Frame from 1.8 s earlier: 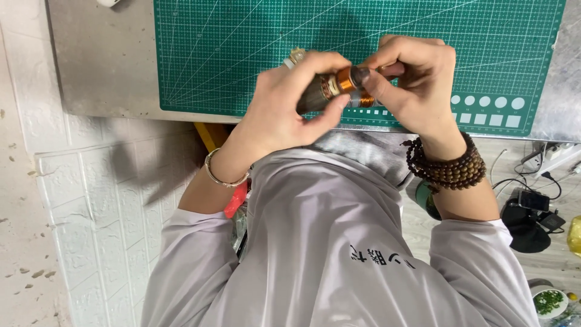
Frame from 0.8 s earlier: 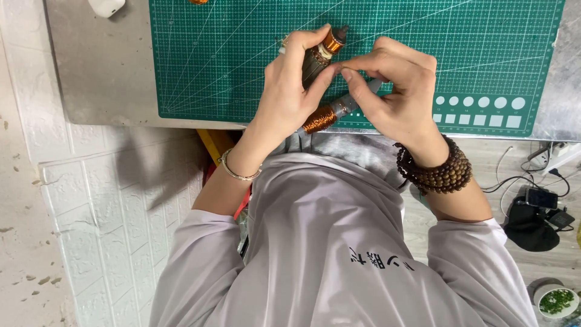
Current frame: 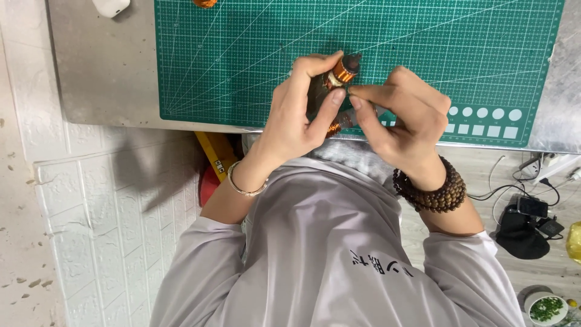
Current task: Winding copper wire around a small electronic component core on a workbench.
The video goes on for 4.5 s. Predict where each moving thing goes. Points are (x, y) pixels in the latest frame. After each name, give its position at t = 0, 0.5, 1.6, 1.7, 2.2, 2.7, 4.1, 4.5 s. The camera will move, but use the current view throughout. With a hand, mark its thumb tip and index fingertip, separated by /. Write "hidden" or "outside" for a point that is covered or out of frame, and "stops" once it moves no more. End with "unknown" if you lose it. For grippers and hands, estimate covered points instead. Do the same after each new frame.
dark cylindrical core with copper coil: (334, 82) (339, 78) (343, 72) (344, 72) (344, 75) (343, 87) (280, 79) outside
gray pointed spool of copper wire: (345, 119) (345, 119) (345, 119) (345, 119) (345, 119) (346, 150) (413, 179) outside
left hand: (339, 92)/(336, 59) (347, 86)/(356, 41) (339, 81)/(349, 37) (334, 77)/(352, 41) (344, 84)/(356, 49) (343, 95)/(356, 71) (282, 87)/(288, 57) outside
right hand: (357, 93)/(352, 93) (364, 86)/(361, 85) (363, 80)/(358, 79) (362, 84)/(357, 80) (365, 86)/(363, 84) (357, 105)/(357, 102) (417, 186)/(408, 163) outside

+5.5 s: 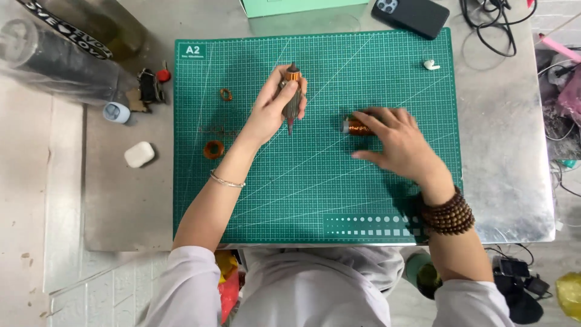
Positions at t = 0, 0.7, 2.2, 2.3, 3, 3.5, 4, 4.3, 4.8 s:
dark cylindrical core with copper coil: (292, 94) (294, 100) (329, 32) (327, 30) (334, 49) (340, 42) (334, 48) (311, 41) (289, 41)
gray pointed spool of copper wire: (370, 126) (377, 144) stops
smartphone in black case: (410, 14) (410, 14) (410, 14) (410, 14) (410, 14) (410, 14) (410, 14) (410, 14) (399, 8)
left hand: (295, 81)/(302, 76) (297, 90)/(303, 88) (330, 31)/(329, 19) (334, 30)/(331, 14) (336, 54)/(348, 30) (337, 52)/(364, 13) (331, 50)/(353, 43) (310, 47)/(328, 39) (286, 45)/(306, 39)
right hand: (354, 155)/(355, 115) (343, 93)/(338, 75) (341, 40)/(337, 32) (351, 38)/(343, 30) (362, 69)/(356, 65) (363, 72)/(363, 60) (347, 85)/(345, 71) (418, 10)/(400, 1) (397, 13)/outside

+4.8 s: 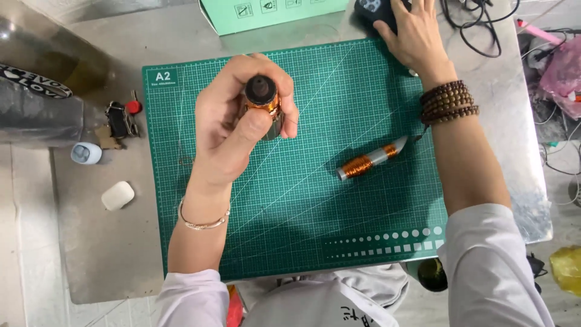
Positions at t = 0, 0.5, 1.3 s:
smartphone in black case: (379, 14) (432, 33) (423, 52)
right hand: (378, 20)/outside (482, 1)/(405, 6) (473, 21)/(402, 18)

